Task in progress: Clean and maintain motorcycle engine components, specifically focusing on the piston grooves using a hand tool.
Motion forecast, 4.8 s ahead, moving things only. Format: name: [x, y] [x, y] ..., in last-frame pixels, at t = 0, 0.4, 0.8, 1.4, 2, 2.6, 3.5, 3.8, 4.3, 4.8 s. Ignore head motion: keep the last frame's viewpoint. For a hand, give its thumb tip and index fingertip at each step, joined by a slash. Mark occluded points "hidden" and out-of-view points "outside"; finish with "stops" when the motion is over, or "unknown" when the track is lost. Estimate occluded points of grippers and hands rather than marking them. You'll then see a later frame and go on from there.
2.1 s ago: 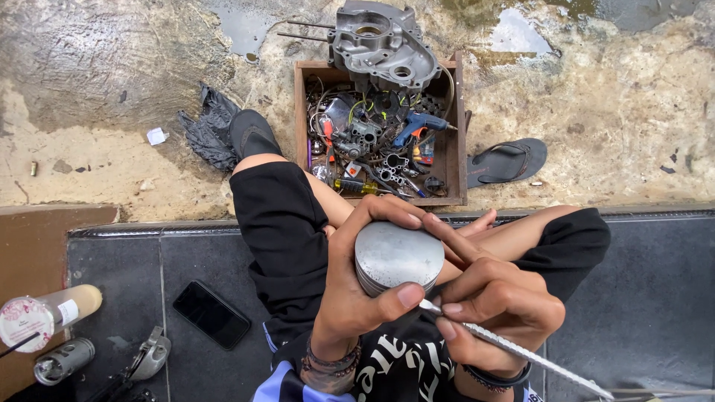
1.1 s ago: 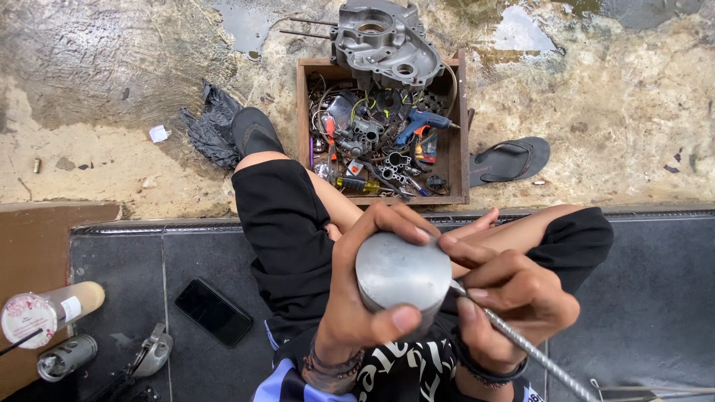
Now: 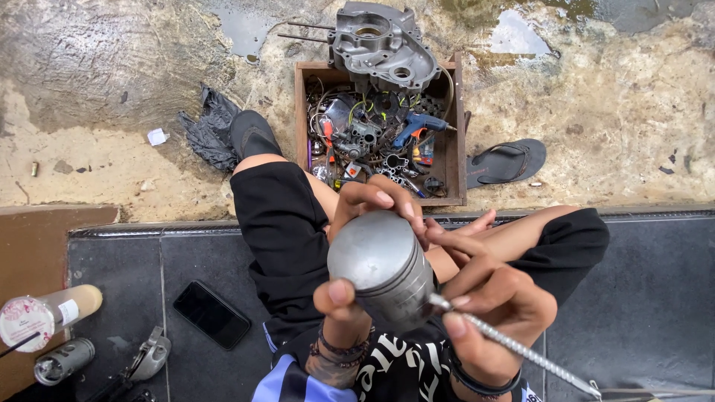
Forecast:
silver engine piston: [383, 268] hidden hidden [369, 282] [383, 290] [395, 286] hidden hidden hidden hidden
thin metal scraper rod: [514, 346] [495, 347] [498, 345] [507, 341] [515, 344] [520, 342] [513, 366] [514, 356] [505, 352] [513, 355]
left hand: [352, 283]/[389, 211] [382, 291]/[386, 228] [385, 294]/[384, 229] [370, 316]/[385, 246] [373, 326]/[391, 249] [374, 327]/[396, 255] [380, 345]/[400, 265] [386, 335]/[401, 256] [392, 323]/[398, 250] [420, 302]/[396, 238]
right hand: [454, 313]/[464, 308] [432, 315]/[447, 315] [426, 317]/[442, 317] [442, 308]/[457, 310] [446, 315]/[464, 316] [446, 315]/[466, 317] [450, 340]/[467, 337] [452, 328]/[468, 329] [444, 326]/[466, 330] [440, 315]/[459, 318]

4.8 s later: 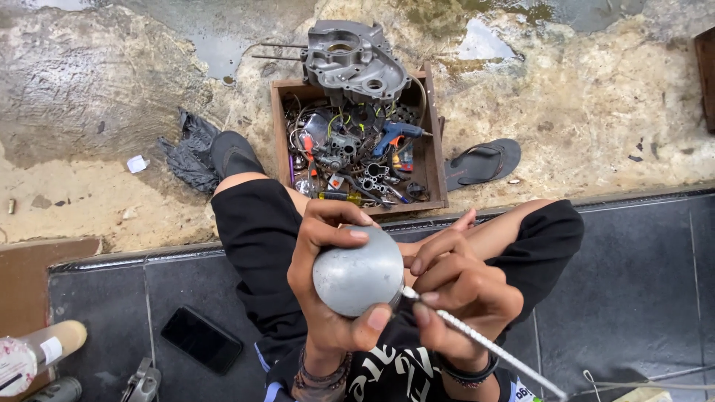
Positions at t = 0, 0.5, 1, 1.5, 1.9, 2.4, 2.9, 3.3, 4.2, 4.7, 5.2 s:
silver engine piston: [359, 271] [365, 252] [359, 233] [327, 180] [333, 176] [319, 168] [302, 155] stops
thin metal scraper rod: [484, 342] [486, 330] [467, 304] [453, 195] [409, 163] [392, 157] [388, 154] [397, 150] hidden hidden hidden
rusty tubular socket wrench: hidden hidden hidden hidden hidden hidden hidden [362, 145] [436, 224] [441, 248] [440, 251]
left hand: [384, 297]/[363, 239] [388, 279]/[369, 225] [390, 269]/[374, 216] [309, 155]/[331, 157] [319, 159]/[336, 164] [331, 172]/[308, 157] [362, 161]/[357, 145] [376, 140]/[359, 141] [439, 222]/[456, 193] [446, 257]/[456, 210] [446, 262]/[457, 216]
right hand: [412, 310]/[433, 312] [415, 297]/[433, 300] [409, 275]/[429, 278] [421, 180]/[426, 180] [395, 200]/[402, 204] [389, 210]/[396, 214] [379, 211]/[384, 214] [381, 205]/[389, 210] [490, 253]/[488, 245] [477, 268]/[484, 274] [475, 275]/[484, 280]

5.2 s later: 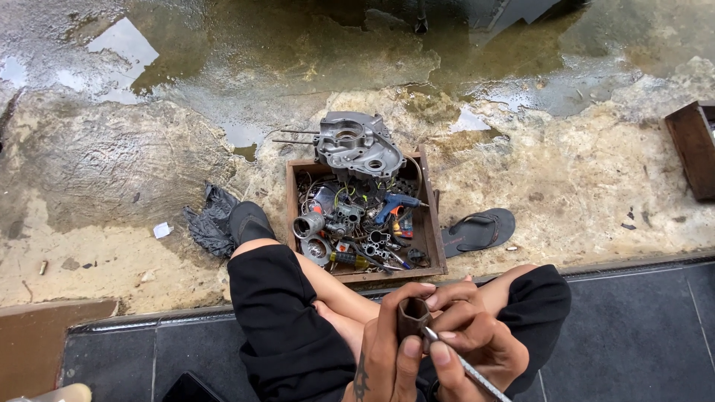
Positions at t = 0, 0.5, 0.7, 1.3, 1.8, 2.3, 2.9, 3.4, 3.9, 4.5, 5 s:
thin metal scraper rod: [468, 369] [475, 369] [463, 380] [419, 239] [400, 248] stops
rusty tubular socket wrench: [412, 322] [421, 340] [409, 346] [318, 325] [326, 311] [340, 324] [371, 311] [371, 319] [362, 312] [381, 312] [385, 314]
black bristle brush: [371, 258] [371, 258] [371, 258] [371, 258] [366, 256] [377, 266] [462, 270] [391, 316] [373, 312] [387, 314] [436, 297]
left hand: [414, 332]/[429, 289] [414, 345]/[437, 293] [401, 328]/[448, 285] [298, 296]/[332, 243] [302, 278]/[341, 235] [328, 291]/[358, 237] [370, 283]/[377, 227] [374, 296]/[386, 242] [357, 291]/[372, 242] [374, 291]/[391, 245] [374, 292]/[404, 251]
right hand: [441, 344]/[453, 350] [468, 350]/[470, 345] [473, 346]/[475, 341] [404, 244]/[416, 259] [372, 265]/[383, 259] [379, 266]/[383, 273] [465, 270]/[435, 248] [437, 306]/[431, 287] [419, 312]/[420, 302] [439, 319]/[429, 311] [465, 309]/[463, 300]

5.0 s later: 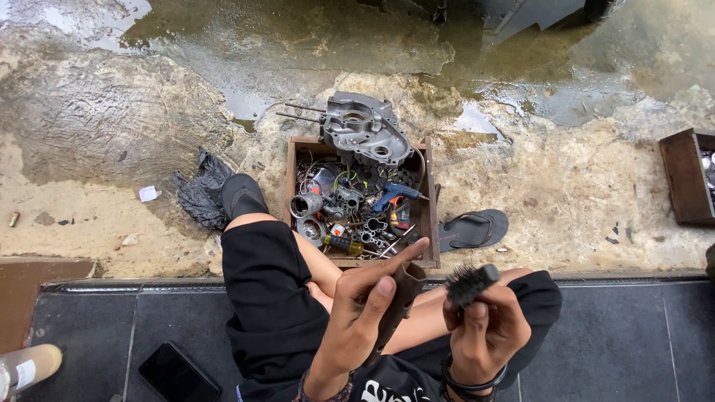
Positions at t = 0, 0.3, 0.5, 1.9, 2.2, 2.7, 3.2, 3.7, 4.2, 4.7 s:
rusty tubular socket wrench: [399, 301] [405, 305] [397, 301] [405, 304] [403, 307] [415, 308] [401, 291] [384, 281] [398, 287] [401, 289]
black bristle brush: [469, 288] [450, 295] [436, 296] [438, 324] [421, 336] [458, 315] [427, 306] [412, 287] [427, 277] [433, 282]
left hand: [393, 278]/[421, 240] [401, 283]/[428, 245] [394, 280]/[421, 242] [404, 305]/[426, 259] [396, 307]/[419, 257] [413, 307]/[435, 262] [403, 275]/[419, 240] [380, 241]/[402, 249] [396, 258]/[409, 240] [398, 256]/[415, 245]
right hand: [473, 304]/[470, 296] [460, 309]/[455, 301] [453, 311]/[448, 303] [452, 313]/[459, 308] [441, 317]/[444, 322] [463, 313]/[472, 309] [439, 307]/[440, 300] [420, 299]/[423, 300] [436, 299]/[452, 265] [437, 304]/[441, 275]

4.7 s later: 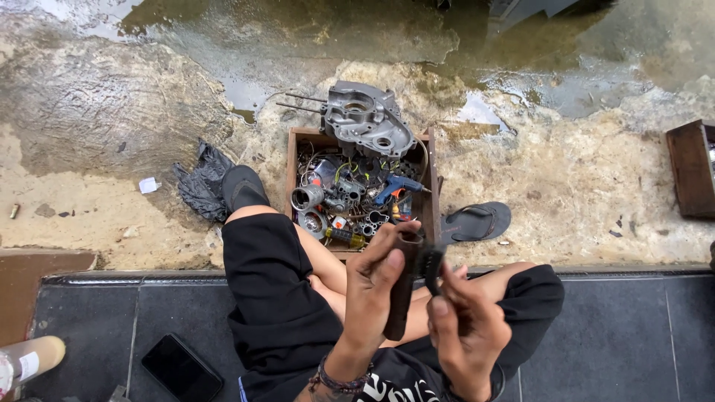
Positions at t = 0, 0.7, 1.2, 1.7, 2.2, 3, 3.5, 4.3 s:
rusty tubular socket wrench: [401, 284] [395, 249] [428, 274] [412, 271] [404, 279] [383, 258] [409, 271] [398, 272]
black bristle brush: [433, 279] [457, 292] [492, 247] [448, 281] [438, 290] [428, 282] [475, 256] [448, 252]
left hand: [398, 250]/[415, 239] [364, 233]/[355, 217] [421, 263]/[451, 240] [380, 268]/[433, 221] [359, 282]/[422, 216] [373, 248]/[380, 199] [404, 276]/[422, 226] [360, 253]/[401, 217]
right hand: [437, 298]/[442, 270] [422, 295]/[428, 258] [500, 277]/[494, 217] [452, 277]/[451, 270] [432, 293]/[431, 286] [434, 287]/[423, 276] [462, 267]/[465, 263] [438, 263]/[445, 265]

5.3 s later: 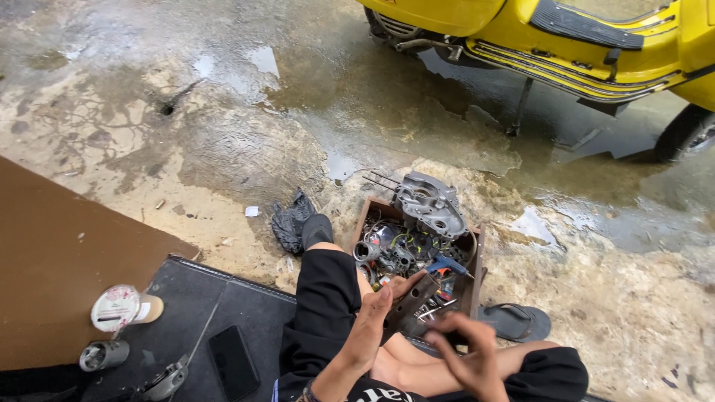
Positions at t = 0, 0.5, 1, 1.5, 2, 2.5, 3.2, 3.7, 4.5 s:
rusty tubular socket wrench: [409, 305] [422, 286] [434, 280] [425, 291] [418, 291] [425, 288] [405, 276] [395, 274] [408, 293]
black bristle brush: [436, 328] [462, 293] [453, 312] [446, 314] [481, 273] [458, 304] [443, 283] [467, 276] [437, 310]
left hand: [391, 284]/[424, 273] [409, 263]/[439, 255] [422, 264]/[445, 255] [419, 281]/[431, 272] [420, 284]/[433, 275] [423, 266]/[436, 246] [402, 262]/[417, 240] [397, 260]/[411, 239] [407, 275]/[423, 256]
right hand: [426, 334]/[434, 333] [462, 300]/[465, 298] [450, 316]/[457, 317] [447, 314]/[451, 308] [478, 287]/[483, 282] [465, 305]/[469, 303] [438, 285]/[440, 278] [465, 283]/[470, 281] [446, 304]/[453, 299]

